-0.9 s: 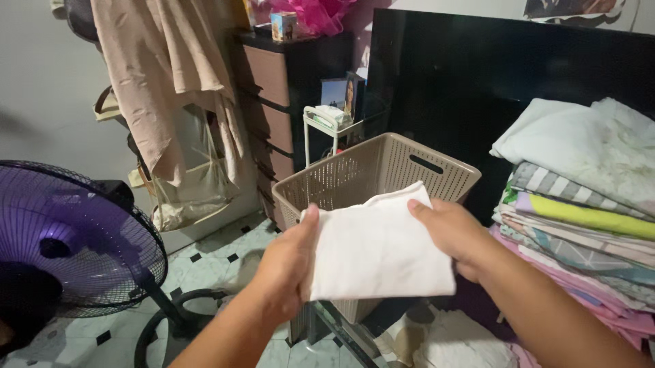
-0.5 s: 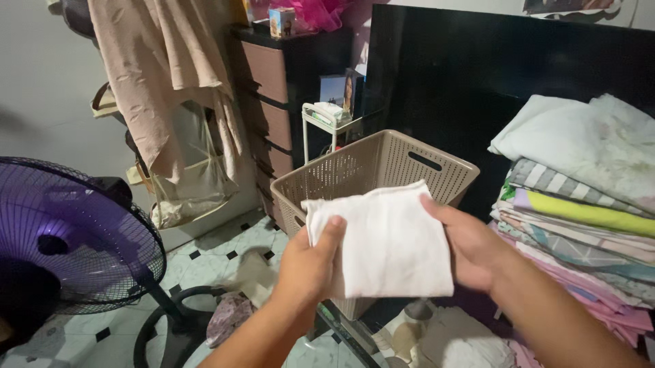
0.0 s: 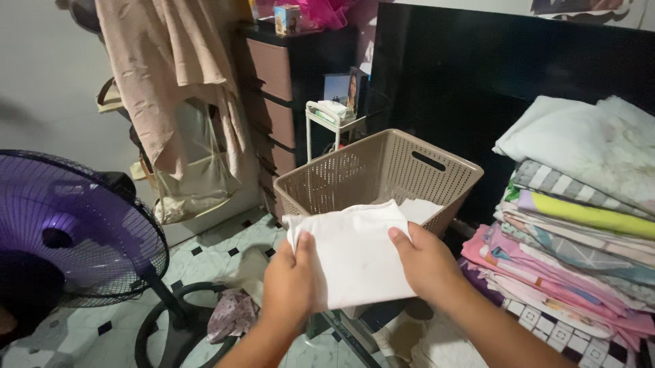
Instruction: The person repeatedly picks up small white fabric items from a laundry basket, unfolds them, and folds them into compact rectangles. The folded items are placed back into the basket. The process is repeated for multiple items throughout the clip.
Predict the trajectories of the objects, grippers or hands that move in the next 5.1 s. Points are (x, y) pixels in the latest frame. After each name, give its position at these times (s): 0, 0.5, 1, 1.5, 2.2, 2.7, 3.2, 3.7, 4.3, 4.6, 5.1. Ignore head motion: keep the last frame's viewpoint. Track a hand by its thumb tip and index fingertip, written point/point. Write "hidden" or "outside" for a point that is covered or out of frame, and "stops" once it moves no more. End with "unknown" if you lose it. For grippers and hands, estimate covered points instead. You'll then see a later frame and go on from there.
small white cloth: (354, 257) (352, 250) (362, 288) (346, 288) (364, 305) (326, 304) (322, 275) (346, 250) (339, 308) (299, 259) (342, 252)
left hand: (306, 234)/(308, 242) (297, 225)/(309, 220) (338, 253)/(342, 249) (289, 225)/(293, 246) (360, 275)/(340, 234) (345, 229)/(341, 239) (302, 206)/(303, 224) (298, 221)/(292, 235) (322, 203)/(319, 220) (253, 170)/(258, 189) (256, 177)/(270, 196)
right hand: (393, 232)/(393, 240) (396, 229)/(384, 233) (401, 251)/(379, 255) (384, 242)/(373, 250) (345, 258)/(343, 244) (361, 228)/(345, 230) (353, 241)/(360, 251) (399, 210)/(387, 212) (340, 265)/(334, 261) (362, 259)/(356, 266) (416, 189)/(399, 196)

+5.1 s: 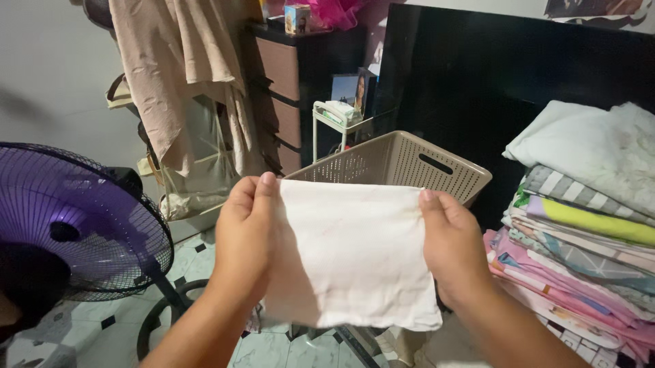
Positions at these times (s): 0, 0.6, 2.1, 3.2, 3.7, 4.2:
small white cloth: (351, 255) (380, 314) (361, 292) (384, 298) (354, 282) (377, 275)
left hand: (267, 177)/(280, 196) (378, 248)/(367, 250) (293, 207)/(323, 222) (363, 254)/(353, 248) (322, 226)/(324, 238) (313, 221)/(314, 239)
right hand: (427, 193)/(409, 200) (362, 244)/(354, 243) (390, 242)/(373, 250) (367, 274)/(365, 270) (394, 249)/(384, 263) (419, 222)/(414, 231)

